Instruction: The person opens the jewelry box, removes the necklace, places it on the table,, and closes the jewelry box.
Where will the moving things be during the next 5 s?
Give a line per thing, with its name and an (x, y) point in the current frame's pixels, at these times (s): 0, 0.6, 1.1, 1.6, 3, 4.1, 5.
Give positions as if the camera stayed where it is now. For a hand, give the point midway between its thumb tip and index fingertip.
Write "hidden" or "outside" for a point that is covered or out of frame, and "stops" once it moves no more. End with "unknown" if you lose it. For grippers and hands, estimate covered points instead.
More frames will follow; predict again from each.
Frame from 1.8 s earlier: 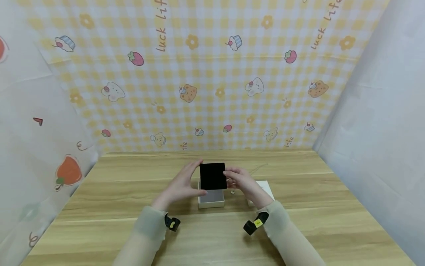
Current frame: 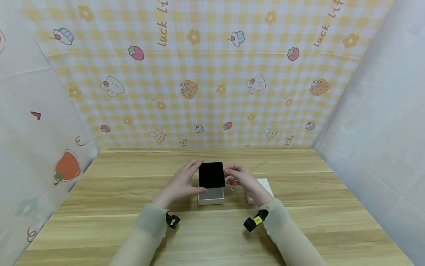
black foam insert: (212, 175) (211, 177) (212, 178) (211, 182) (211, 184) stops
left hand: (203, 175) (203, 176) (205, 180) (204, 182) (204, 185) stops
right hand: (223, 172) (221, 174) (221, 176) (220, 179) (220, 181) (220, 184) (220, 186)

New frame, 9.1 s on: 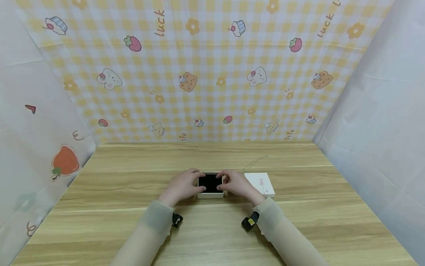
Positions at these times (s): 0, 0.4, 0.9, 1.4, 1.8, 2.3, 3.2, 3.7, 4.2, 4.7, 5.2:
right hand: (214, 184) (214, 184) (215, 186) (216, 187) (214, 184) (221, 170) (236, 169) (249, 181) (253, 187) (253, 187) (249, 185)

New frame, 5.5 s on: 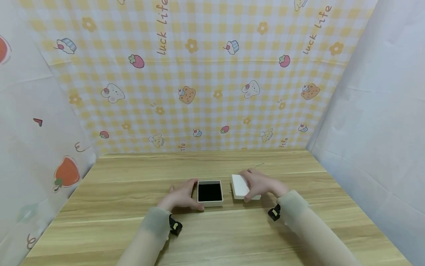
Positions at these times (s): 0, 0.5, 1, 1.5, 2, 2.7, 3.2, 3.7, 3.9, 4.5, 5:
white jewelry box lid: (246, 186) (235, 184) (224, 184) (215, 186) (212, 187) (211, 189) stops
right hand: (240, 188) (229, 186) (217, 186) (209, 187) (206, 189) (204, 191) stops

